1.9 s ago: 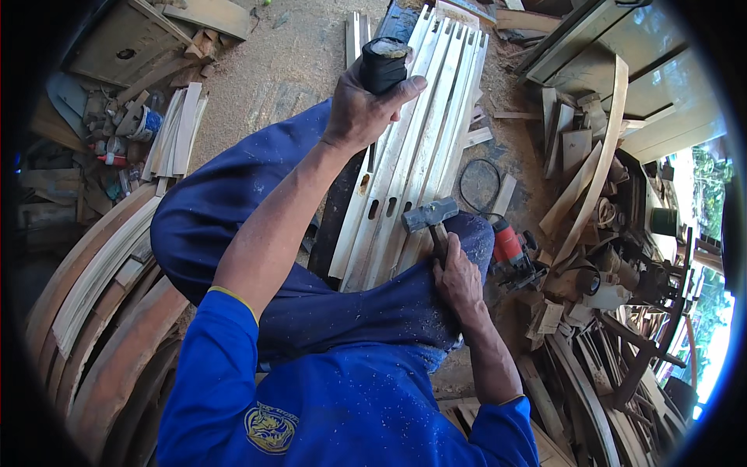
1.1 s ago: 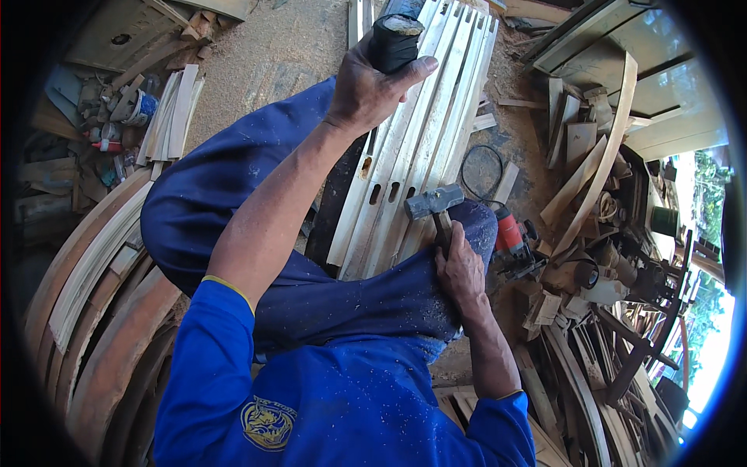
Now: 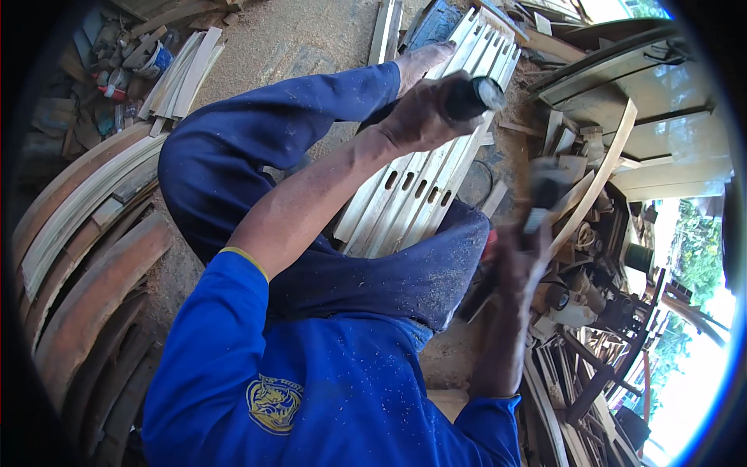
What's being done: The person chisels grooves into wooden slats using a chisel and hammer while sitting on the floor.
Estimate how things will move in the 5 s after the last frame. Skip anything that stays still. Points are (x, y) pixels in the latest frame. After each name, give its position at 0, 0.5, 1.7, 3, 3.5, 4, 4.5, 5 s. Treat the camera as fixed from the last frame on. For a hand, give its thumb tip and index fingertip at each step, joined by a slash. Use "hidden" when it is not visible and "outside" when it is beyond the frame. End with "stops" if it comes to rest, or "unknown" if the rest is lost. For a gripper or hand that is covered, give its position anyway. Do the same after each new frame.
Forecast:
chisel with black wrapped handle: (472, 99) (459, 117) (451, 68) (467, 71) (463, 72) (470, 77) (476, 164) (472, 144)
steel-headed hammer: (540, 204) (569, 131) (516, 203) (496, 253) (493, 251) (493, 248) (685, 308) (718, 291)
left hand: (481, 125)/(478, 95) (471, 135)/(467, 110) (460, 84)/(455, 59) (491, 97)/(482, 70) (484, 98)/(470, 81) (487, 108)/(470, 85) (482, 180)/(485, 152) (483, 171)/(481, 144)
right hand: (510, 225)/(526, 211) (555, 165)/(573, 159) (493, 213)/(502, 212) (472, 263)/(481, 260) (470, 262)/(478, 259) (471, 260)/(479, 257) (652, 260)/(659, 244) (673, 226)/(698, 211)

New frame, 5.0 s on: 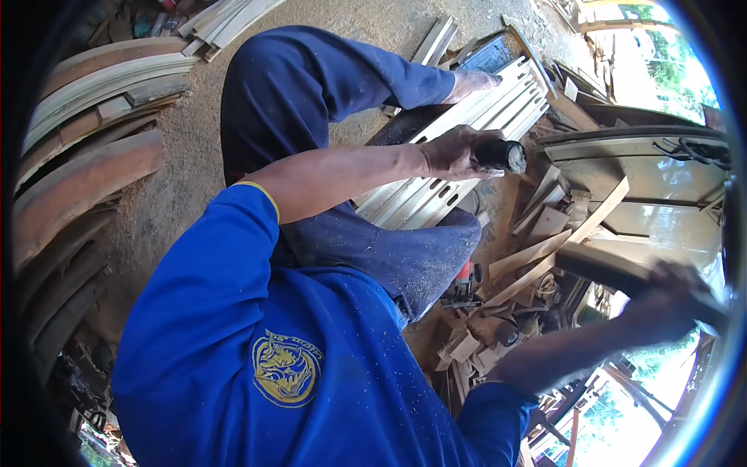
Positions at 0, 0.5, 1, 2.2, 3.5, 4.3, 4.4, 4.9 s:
chisel with black wrapped handle: (498, 155) (489, 153) (469, 120) (502, 131) (492, 131) (496, 154) (491, 142) (471, 162)
steel-headed hammer: (677, 300) (671, 288) (549, 235) (493, 254) (469, 254) (469, 254) (470, 253) (516, 255)
left hand: (500, 179)/(506, 157) (491, 171)/(494, 155) (471, 136)/(460, 122) (505, 170)/(499, 134) (506, 163)/(486, 155) (503, 182)/(496, 166) (499, 172)/(491, 160) (481, 189)/(475, 170)
right hand: (643, 248)/(664, 241) (652, 246)/(662, 251) (523, 234)/(530, 238) (471, 258)/(479, 259) (453, 268)/(463, 266) (452, 268)/(463, 266) (452, 268)/(464, 266) (498, 263)/(510, 258)

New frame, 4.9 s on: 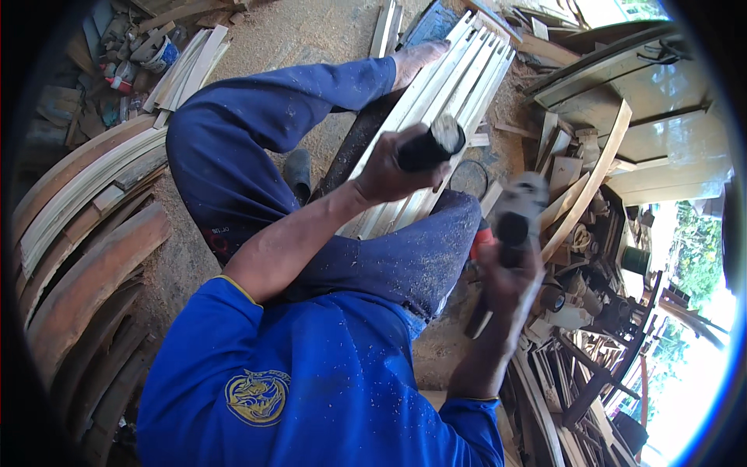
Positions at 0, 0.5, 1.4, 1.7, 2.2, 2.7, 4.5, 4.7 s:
chisel with black wrapped handle: (430, 145) (373, 151) (353, 161) (346, 165) (436, 86) (431, 90) (405, 153) (383, 154)
steel-headed hammer: (514, 230) (486, 131) (458, 215) (433, 214) (444, 255) (428, 254) (506, 135) (511, 139)
left hand: (449, 170)/(437, 152) (395, 174)/(395, 154) (362, 212)/(368, 198) (359, 175)/(363, 162) (459, 106)/(448, 102) (454, 115)/(443, 114) (424, 170)/(422, 151) (403, 161)/(401, 146)
right hand: (495, 245)/(509, 235) (514, 200)/(531, 177) (452, 246)/(466, 233) (424, 244)/(436, 234) (432, 273)/(442, 269) (422, 276)/(430, 265) (508, 181)/(519, 171) (518, 194)/(531, 183)

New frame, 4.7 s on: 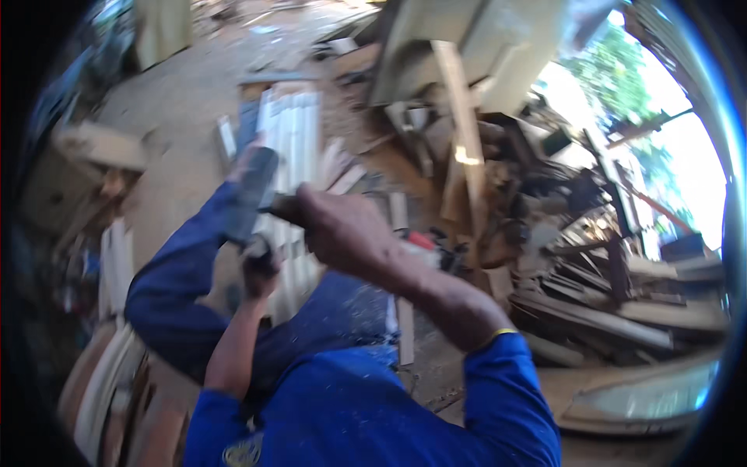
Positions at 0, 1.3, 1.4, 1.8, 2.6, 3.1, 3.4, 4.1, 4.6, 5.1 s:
chisel with black wrapped handle: (259, 258) (259, 178) (256, 181) (267, 187) (261, 186) (266, 182) (267, 182) (281, 198) (275, 220) (285, 225)
steel-headed hammer: (268, 201) (354, 300) (354, 301) (357, 299) (356, 298) (357, 298) (357, 297) (379, 210) (345, 93) (341, 146)
left hand: (274, 252)/(267, 243) (279, 186)/(280, 187) (279, 188)/(279, 192) (287, 194)/(288, 204) (281, 191)/(284, 201) (285, 189)/(287, 197) (287, 190)/(287, 197) (302, 215)/(295, 205) (299, 229)/(290, 218) (303, 232)/(295, 219)
right hand: (307, 224)/(308, 210) (363, 317)/(367, 307) (363, 318)/(367, 306) (366, 315)/(370, 304) (365, 315)/(368, 302) (366, 315)/(369, 302) (365, 315)/(367, 301) (368, 234)/(374, 224) (323, 155)/(328, 140) (319, 207)/(331, 188)

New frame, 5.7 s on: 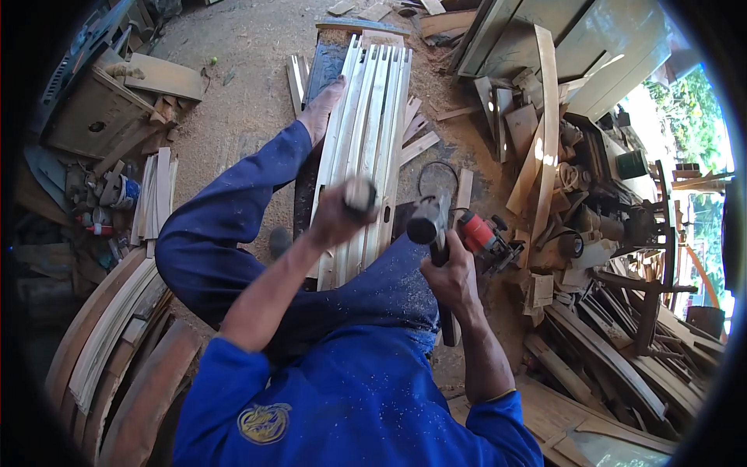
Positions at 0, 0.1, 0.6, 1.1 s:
chisel with black wrapped handle: (356, 201) (345, 260) (347, 192) (345, 130)
steel-headed hammer: (434, 235) (434, 241) (431, 261) (413, 271)
left hand: (379, 209)/(371, 195) (374, 262)/(367, 247) (369, 214)/(356, 164) (380, 137)/(362, 99)
right hand: (430, 258)/(439, 247) (430, 265)/(439, 255) (424, 284)/(434, 279) (415, 294)/(421, 282)

